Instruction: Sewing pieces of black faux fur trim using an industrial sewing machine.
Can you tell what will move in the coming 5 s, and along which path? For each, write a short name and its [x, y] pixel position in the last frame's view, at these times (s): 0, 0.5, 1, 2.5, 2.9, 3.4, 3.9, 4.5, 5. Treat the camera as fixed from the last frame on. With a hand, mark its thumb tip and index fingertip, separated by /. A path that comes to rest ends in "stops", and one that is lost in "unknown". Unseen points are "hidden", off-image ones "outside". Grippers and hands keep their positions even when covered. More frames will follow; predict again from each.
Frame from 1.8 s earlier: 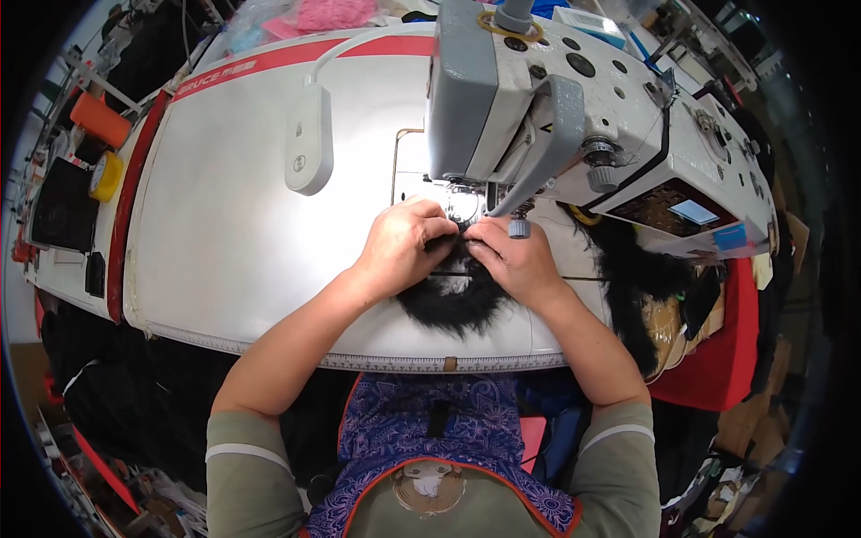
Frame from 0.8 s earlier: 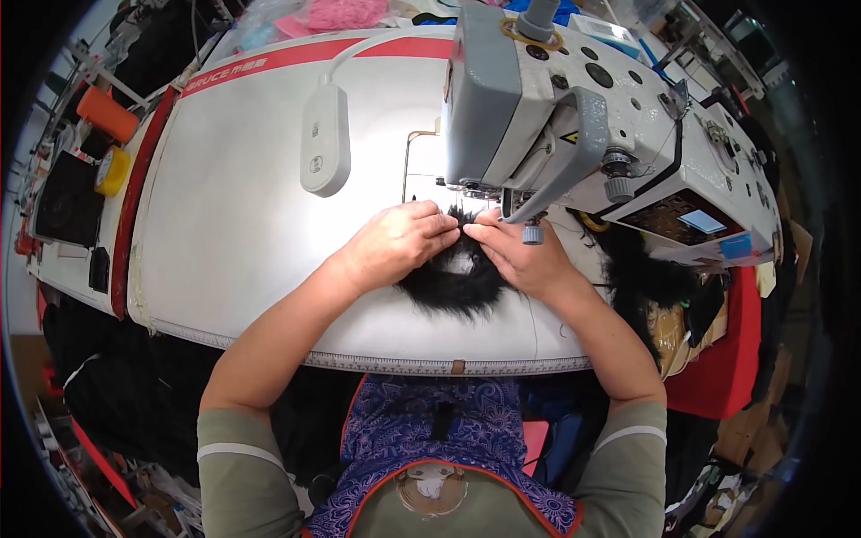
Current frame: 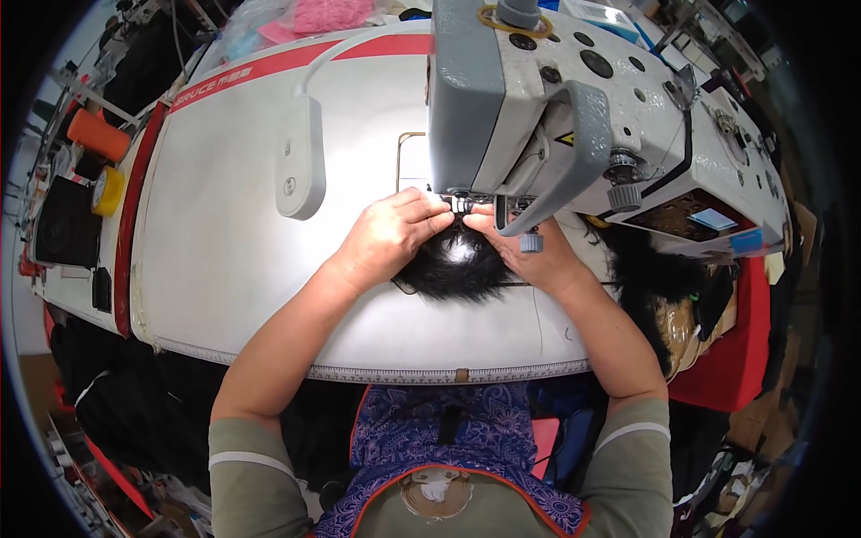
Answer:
black faux fur strip: [455, 266] [456, 266] [455, 260] [456, 254] [451, 260] [453, 260] [452, 276] [343, 235] [309, 212]
black faux fur strip: [638, 296] [638, 296] [638, 296] [638, 296] [638, 296] [638, 296] [638, 296] [661, 278] [693, 307]
left hand: [429, 234]/[447, 215] [429, 230]/[446, 215] [426, 238]/[443, 218] [427, 224]/[444, 208] [429, 224]/[440, 213] [429, 222]/[441, 212] [422, 250]/[436, 236] [316, 196]/[319, 185] [386, 281]/[393, 282]
right hand: [482, 230]/[469, 223] [479, 231]/[469, 224] [482, 231]/[471, 222] [490, 223]/[480, 215] [483, 227]/[475, 212] [487, 223]/[487, 205] [483, 248]/[478, 235] [619, 285]/[627, 281] [682, 313]/[691, 300]

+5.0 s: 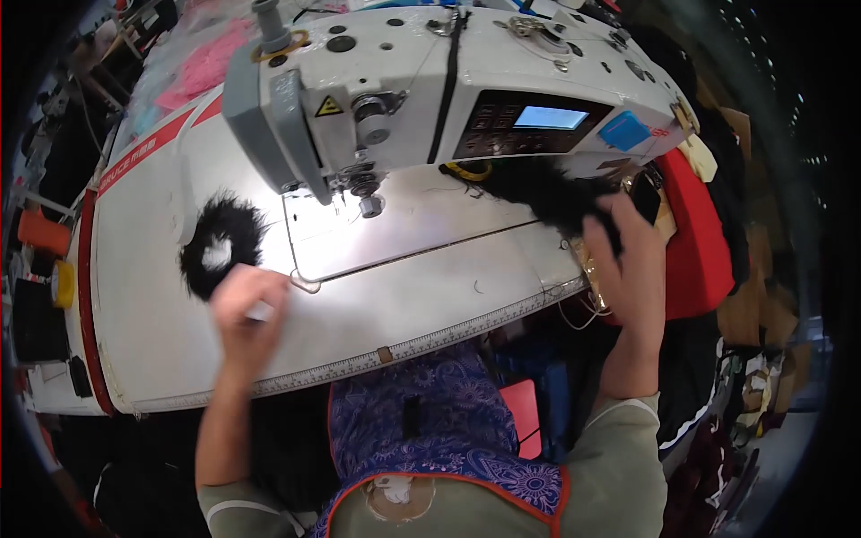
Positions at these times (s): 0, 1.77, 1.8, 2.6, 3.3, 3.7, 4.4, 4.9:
black faux fur strip: [585, 215] [360, 287] stops
left hand: [285, 287]/[294, 287] [341, 252]/[339, 236] [340, 251]/[339, 236] [335, 255]/[334, 239] [333, 267]/[341, 249] [336, 252]/[333, 238] [331, 239]/[328, 227] [333, 237]/[328, 232]
right hand: [583, 228]/[590, 212] [370, 238]/[368, 226] [371, 239]/[368, 228] [379, 244]/[361, 238] [377, 246]/[358, 239] stops

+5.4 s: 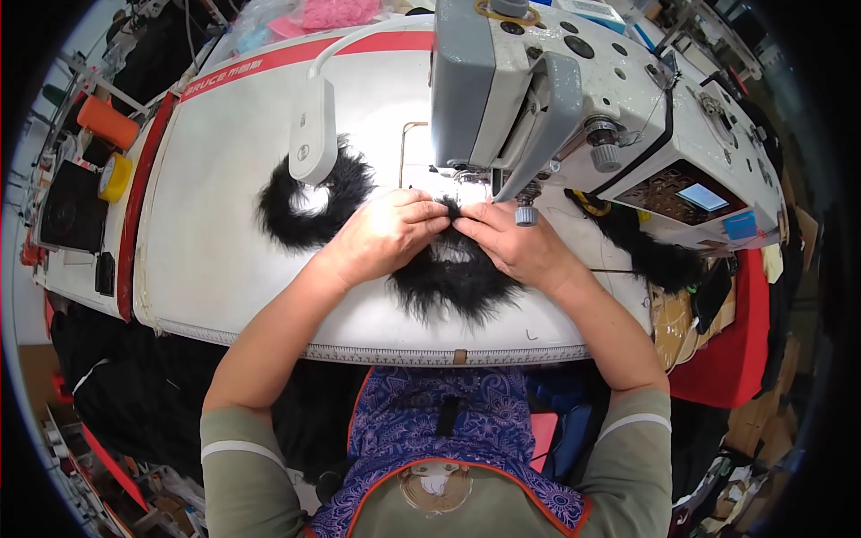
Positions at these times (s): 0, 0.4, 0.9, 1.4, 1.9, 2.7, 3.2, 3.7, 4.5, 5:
black faux fur strip: [453, 276] [455, 259] [455, 246] [458, 242] [459, 243] [463, 243] [463, 238] [455, 284] [341, 213] [332, 210]
black faux fur strip: [651, 254] [651, 254] [651, 254] [651, 254] [651, 254] [651, 254] [651, 254] [651, 254] [645, 241] [430, 280]
left hand: [432, 233]/[445, 217] [423, 230]/[441, 218] [427, 220]/[444, 206] [425, 217]/[441, 204] [434, 213]/[444, 199] [432, 218]/[445, 200] [434, 219]/[448, 200] [435, 252]/[437, 235] [320, 194]/[321, 166] [372, 235]/[397, 227]
right hand: [482, 236]/[465, 223] [477, 230]/[464, 222] [478, 217]/[473, 206] [478, 217]/[480, 205] [490, 216]/[484, 208] [503, 211]/[481, 204] [500, 211]/[482, 203] [490, 260]/[468, 248] [665, 253]/[667, 236] [500, 316]/[484, 297]

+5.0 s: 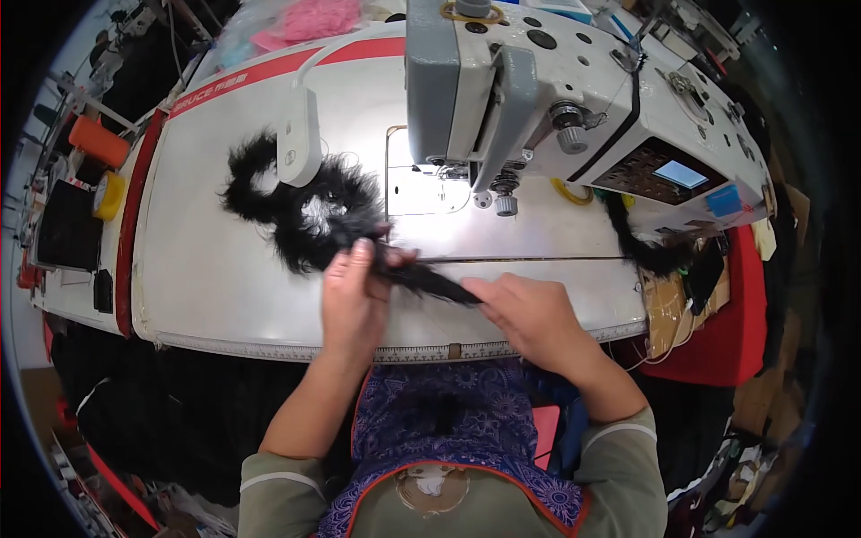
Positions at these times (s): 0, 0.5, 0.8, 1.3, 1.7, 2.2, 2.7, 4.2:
black faux fur strip: [420, 278] [446, 290] [450, 290] [448, 278] [451, 271] [455, 264] [456, 264] [457, 249]
left hand: [361, 238]/[384, 229] [345, 243]/[361, 233] [401, 237]/[400, 223] [425, 238]/[429, 227] [428, 229]/[434, 216] [428, 224]/[430, 209] [428, 230]/[429, 218] [425, 204]/[429, 190]
right hand: [491, 309]/[473, 291] [538, 282]/[528, 275] [488, 241]/[486, 231] [468, 240]/[460, 229] [467, 232]/[458, 220] [475, 222]/[455, 213] [480, 222]/[452, 216] [466, 214]/[465, 205]

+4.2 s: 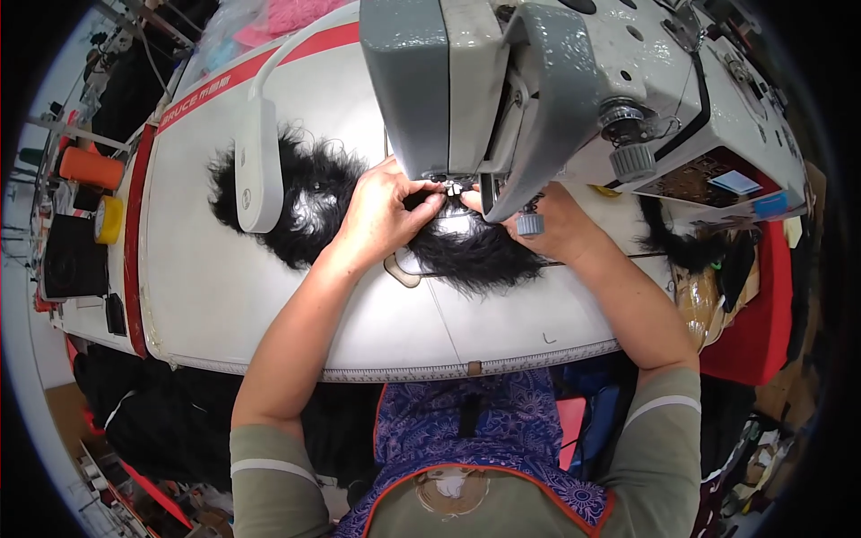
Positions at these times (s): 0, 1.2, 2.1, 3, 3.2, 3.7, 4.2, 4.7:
black faux fur strip: [474, 252] [472, 245] [291, 210] stops
black faux fur strip: [673, 246] [673, 246] [660, 225] [473, 307] [482, 301] [522, 303] [457, 282] [455, 279]
left hand: [435, 201]/[438, 185] [440, 192]/[443, 178] [212, 178]/[207, 163] [360, 255]/[384, 264] [381, 256]/[393, 262] [426, 277]/[439, 272] [406, 234]/[395, 223] [445, 226]/[444, 212]
right hand: [482, 209]/[480, 199] [503, 194]/[477, 191] [676, 239]/[678, 227] [580, 328]/[560, 270] [599, 268]/[581, 257] [613, 278]/[608, 235] [496, 230]/[498, 220] [477, 225]/[473, 215]

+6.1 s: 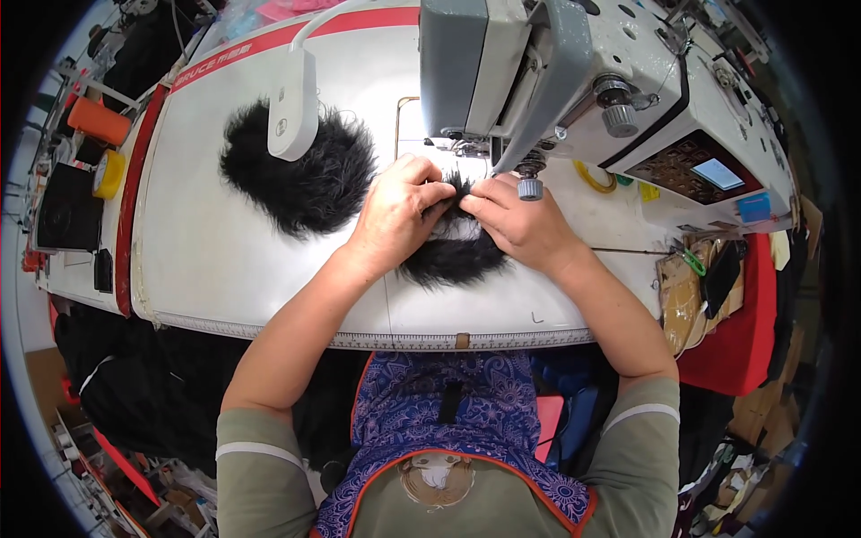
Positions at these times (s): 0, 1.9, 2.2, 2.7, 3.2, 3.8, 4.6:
black faux fur strip: [452, 253] [451, 246] [450, 233] [449, 228] [453, 228] [453, 225] [458, 221]
left hand: [444, 205]/[448, 192] [441, 193]/[443, 180] [440, 187]/[443, 173] [437, 183]/[444, 166] [442, 177]/[443, 162] [440, 178]/[446, 163] [443, 172]/[447, 160]
right hand: [482, 215]/[471, 205] [488, 208]/[471, 195] [490, 197]/[473, 188] [494, 199]/[476, 188] stops

